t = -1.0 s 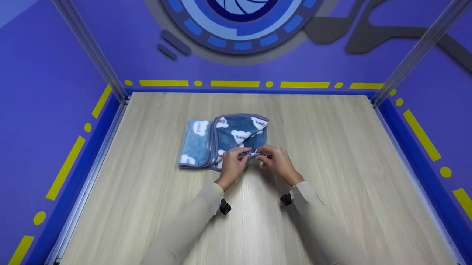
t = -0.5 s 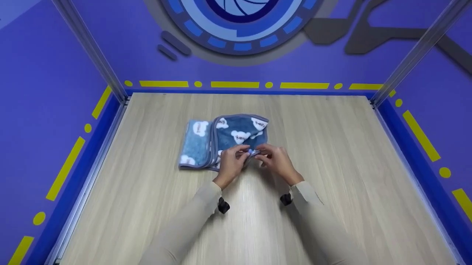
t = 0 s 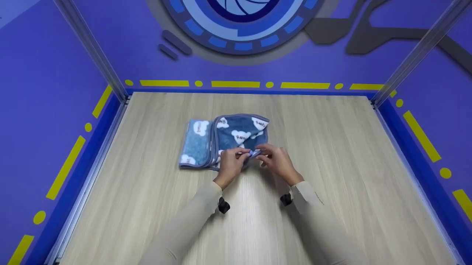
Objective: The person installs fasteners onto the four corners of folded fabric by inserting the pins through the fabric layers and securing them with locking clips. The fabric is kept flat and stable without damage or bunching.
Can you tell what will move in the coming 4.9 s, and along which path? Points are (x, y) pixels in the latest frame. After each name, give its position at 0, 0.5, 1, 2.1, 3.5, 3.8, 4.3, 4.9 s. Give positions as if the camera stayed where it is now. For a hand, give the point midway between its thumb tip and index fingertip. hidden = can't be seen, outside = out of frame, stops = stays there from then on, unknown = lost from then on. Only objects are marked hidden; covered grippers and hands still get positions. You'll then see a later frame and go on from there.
small purple fastener: (254, 153) (255, 154) (264, 158) (259, 166) stops
left hand: (253, 155) (252, 153) (242, 149) (238, 151) (223, 123) (224, 123) (222, 126) (233, 123)
right hand: (258, 156) (260, 157) (267, 164) (278, 146) (289, 148) (288, 150) stops

